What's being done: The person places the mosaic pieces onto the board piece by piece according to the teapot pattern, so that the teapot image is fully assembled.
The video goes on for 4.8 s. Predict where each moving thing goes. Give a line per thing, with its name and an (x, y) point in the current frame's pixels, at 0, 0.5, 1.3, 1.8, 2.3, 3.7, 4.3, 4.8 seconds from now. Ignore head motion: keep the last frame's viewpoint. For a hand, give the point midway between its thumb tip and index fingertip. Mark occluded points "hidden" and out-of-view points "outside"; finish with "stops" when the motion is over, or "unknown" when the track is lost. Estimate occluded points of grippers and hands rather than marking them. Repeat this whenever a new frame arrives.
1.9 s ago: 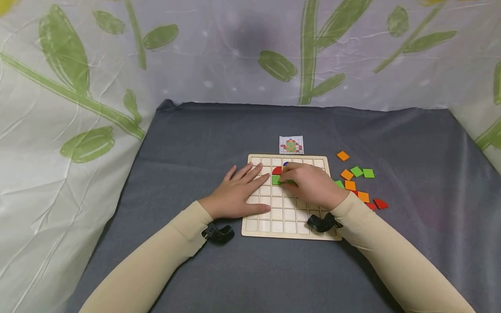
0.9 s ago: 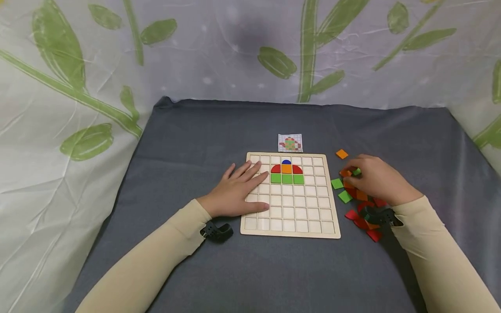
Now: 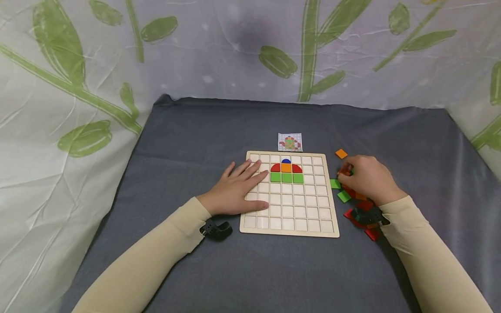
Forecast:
orange square tile: (344, 172) (332, 171) (298, 187) stops
green square tile: (355, 170) (355, 170) (355, 170) (355, 170) hidden (327, 171) (289, 186) (286, 188)
right hand: (333, 175) (320, 176) (289, 191) (291, 192) (322, 178) (320, 174) (284, 191) (282, 193)

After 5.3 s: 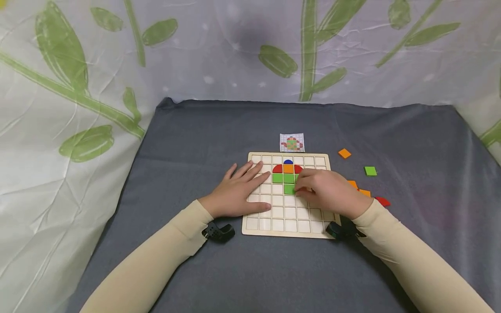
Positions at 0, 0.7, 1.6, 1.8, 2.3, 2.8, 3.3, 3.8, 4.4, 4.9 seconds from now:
orange square tile: (352, 184) (352, 184) (350, 182) (350, 179) (302, 185) (275, 188) stops
right hand: (290, 194) (337, 185) (336, 184) (334, 183) (292, 187) (266, 192) (268, 191) (277, 192) (314, 186) (327, 187)

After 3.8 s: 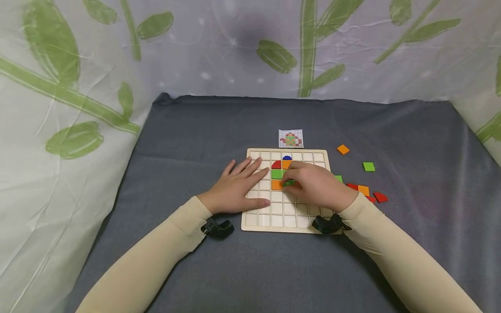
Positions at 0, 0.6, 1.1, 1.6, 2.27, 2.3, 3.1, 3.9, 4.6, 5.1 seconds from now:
green square tile: (338, 179) (338, 179) (337, 180) (338, 179) (302, 195) stops
orange square tile: (363, 190) (363, 190) (363, 190) (363, 190) (363, 190) (363, 190) (363, 190) (363, 190) (362, 187) (348, 183)
right hand: (278, 189) (314, 183) (326, 183) (331, 184) (295, 198) (294, 198) (306, 199) (345, 188) (351, 188) (338, 186)

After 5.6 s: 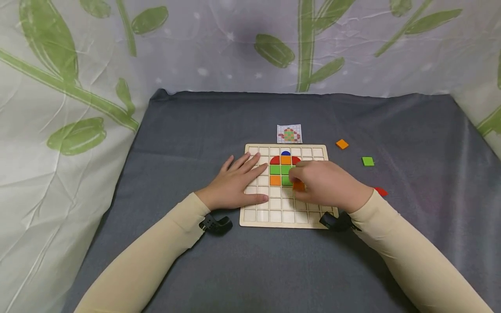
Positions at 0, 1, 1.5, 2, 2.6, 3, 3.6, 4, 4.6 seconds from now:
orange square tile: (298, 185) (286, 191) (287, 192) (287, 192) (287, 192) (287, 192) (287, 192) hidden hidden
green square tile: (368, 161) (368, 161) (368, 161) (368, 161) (359, 161) (353, 166) (303, 180) (278, 190) (274, 192)
right hand: (289, 189) (284, 194) (327, 165) (359, 158) (354, 166) (347, 170) (300, 184) (275, 191) (273, 194)

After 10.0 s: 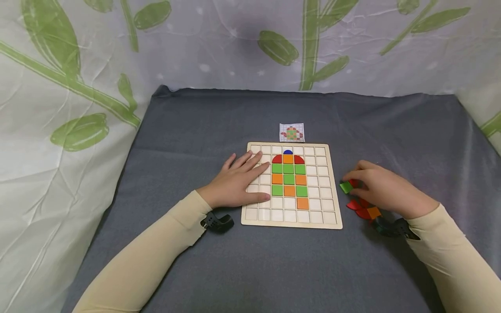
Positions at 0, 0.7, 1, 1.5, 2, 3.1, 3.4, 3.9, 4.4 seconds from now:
green square tile: (346, 187) (332, 185) (307, 192) (289, 202) stops
right hand: (338, 188) (325, 189) (301, 196) (286, 205) (288, 206) (365, 211) (365, 211) (359, 214) (355, 212)

